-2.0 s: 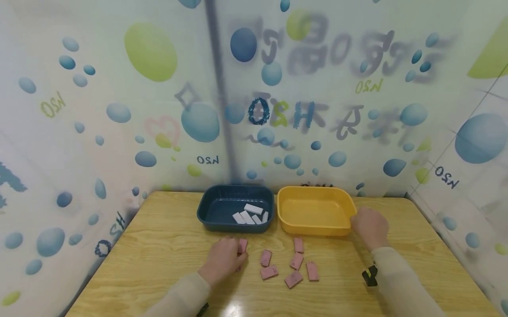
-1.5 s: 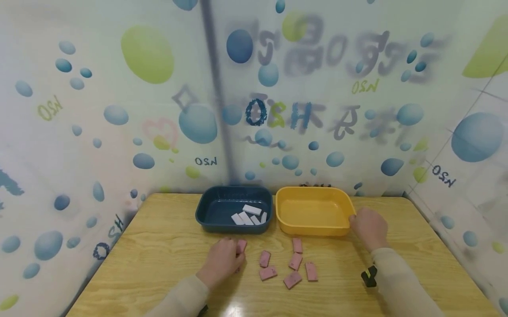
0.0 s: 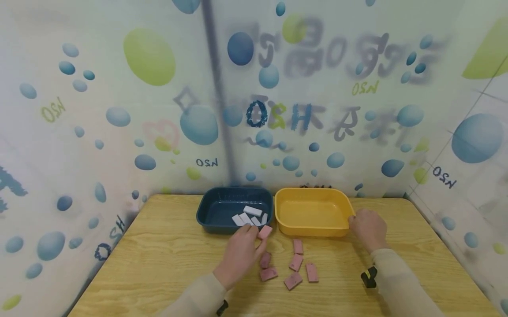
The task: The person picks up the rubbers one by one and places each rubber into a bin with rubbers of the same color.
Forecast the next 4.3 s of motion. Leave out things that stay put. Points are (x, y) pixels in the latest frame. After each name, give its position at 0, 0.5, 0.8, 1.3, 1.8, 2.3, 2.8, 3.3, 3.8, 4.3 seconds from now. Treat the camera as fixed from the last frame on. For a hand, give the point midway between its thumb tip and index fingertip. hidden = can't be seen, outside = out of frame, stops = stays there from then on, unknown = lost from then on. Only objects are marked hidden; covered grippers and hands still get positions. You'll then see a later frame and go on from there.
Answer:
pink rubber eraser: (264, 232) (273, 226) (278, 224) (285, 218) (293, 214) (299, 211) (300, 215) stops
left hand: (257, 239) (267, 233) (273, 229) (280, 224) (286, 217) (292, 214) (293, 216) stops

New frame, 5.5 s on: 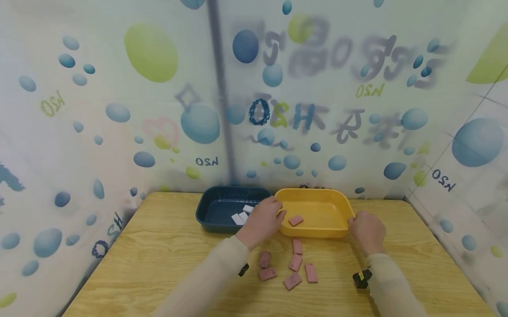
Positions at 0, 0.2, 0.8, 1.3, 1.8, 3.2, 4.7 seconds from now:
pink rubber eraser: hidden (236, 263) (236, 263) (236, 263) (236, 263) (237, 262) (257, 249)
left hand: (279, 213) (269, 218) (245, 234) (233, 252) (232, 263) (230, 263) (249, 251)

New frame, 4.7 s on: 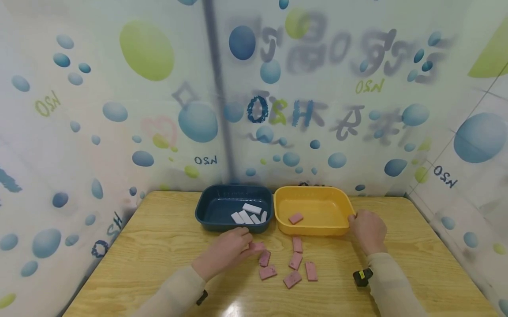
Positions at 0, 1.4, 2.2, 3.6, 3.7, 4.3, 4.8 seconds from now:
pink rubber eraser: (256, 248) (282, 233) (289, 229) (298, 224) (299, 224) (303, 220) (303, 222)
left hand: (248, 250) (274, 237) (282, 232) (290, 228) (292, 227) (297, 224) (299, 224)

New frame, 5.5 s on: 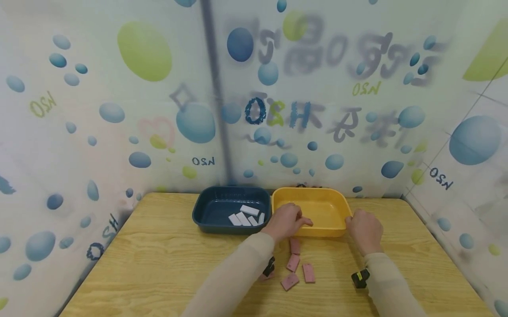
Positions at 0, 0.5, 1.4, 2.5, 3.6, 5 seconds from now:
left hand: (300, 223) (302, 224) (302, 223) (297, 216) (271, 237) (254, 259)

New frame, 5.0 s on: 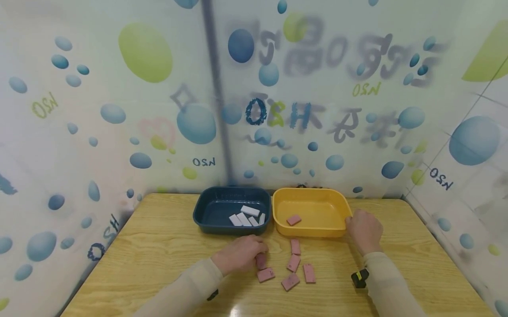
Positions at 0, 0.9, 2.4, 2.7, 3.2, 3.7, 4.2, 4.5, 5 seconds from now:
pink rubber eraser: (261, 261) (266, 256) (292, 226) (294, 224) (297, 220) (301, 218) (306, 218) (308, 218) (310, 220)
left hand: (254, 259) (259, 258) (284, 232) (286, 230) (290, 226) (293, 222) (301, 221) (303, 221) (306, 222)

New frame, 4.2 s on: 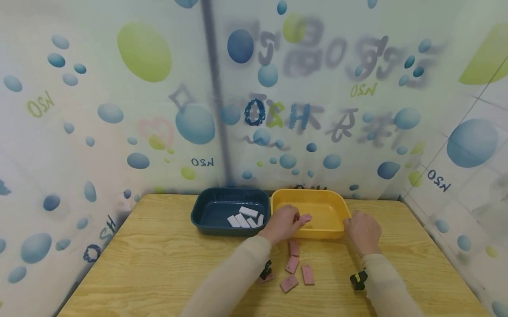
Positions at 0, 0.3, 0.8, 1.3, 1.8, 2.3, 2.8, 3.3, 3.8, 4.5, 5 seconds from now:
left hand: (299, 222) (301, 222) (305, 223) (305, 225) (303, 223) (304, 221) (302, 222) (297, 229) (286, 237) (267, 257) (259, 275)

